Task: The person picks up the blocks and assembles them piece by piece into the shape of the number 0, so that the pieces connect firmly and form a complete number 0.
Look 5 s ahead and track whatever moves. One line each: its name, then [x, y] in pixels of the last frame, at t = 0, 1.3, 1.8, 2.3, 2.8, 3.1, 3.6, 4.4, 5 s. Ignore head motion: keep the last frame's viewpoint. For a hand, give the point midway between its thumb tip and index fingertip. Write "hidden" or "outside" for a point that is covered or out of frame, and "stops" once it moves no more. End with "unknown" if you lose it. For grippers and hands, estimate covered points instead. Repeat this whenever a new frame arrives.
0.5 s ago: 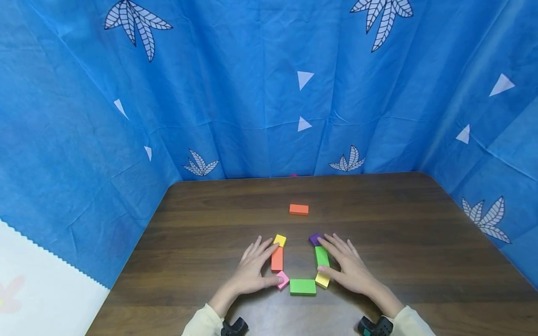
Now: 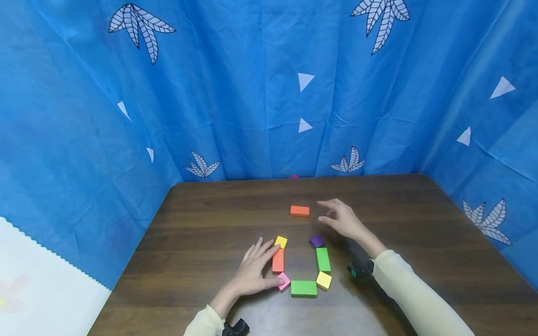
orange rectangular block: [300, 211] [300, 212] [301, 218] [300, 230] [299, 234] stops
right hand: [319, 213] [306, 213] [307, 219] [306, 232] [304, 236] [302, 237] [310, 230] [319, 238] [316, 238]

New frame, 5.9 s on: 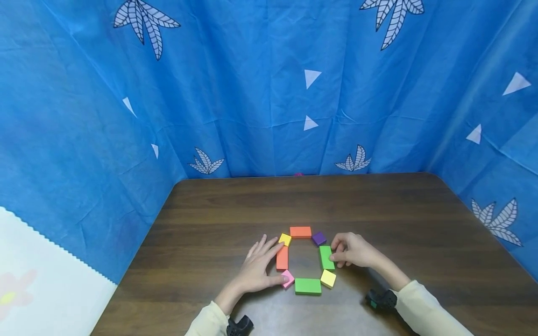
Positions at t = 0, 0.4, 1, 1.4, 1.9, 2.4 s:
right hand: [331, 257] [330, 257] [340, 274] [339, 285] [338, 282] [349, 258]

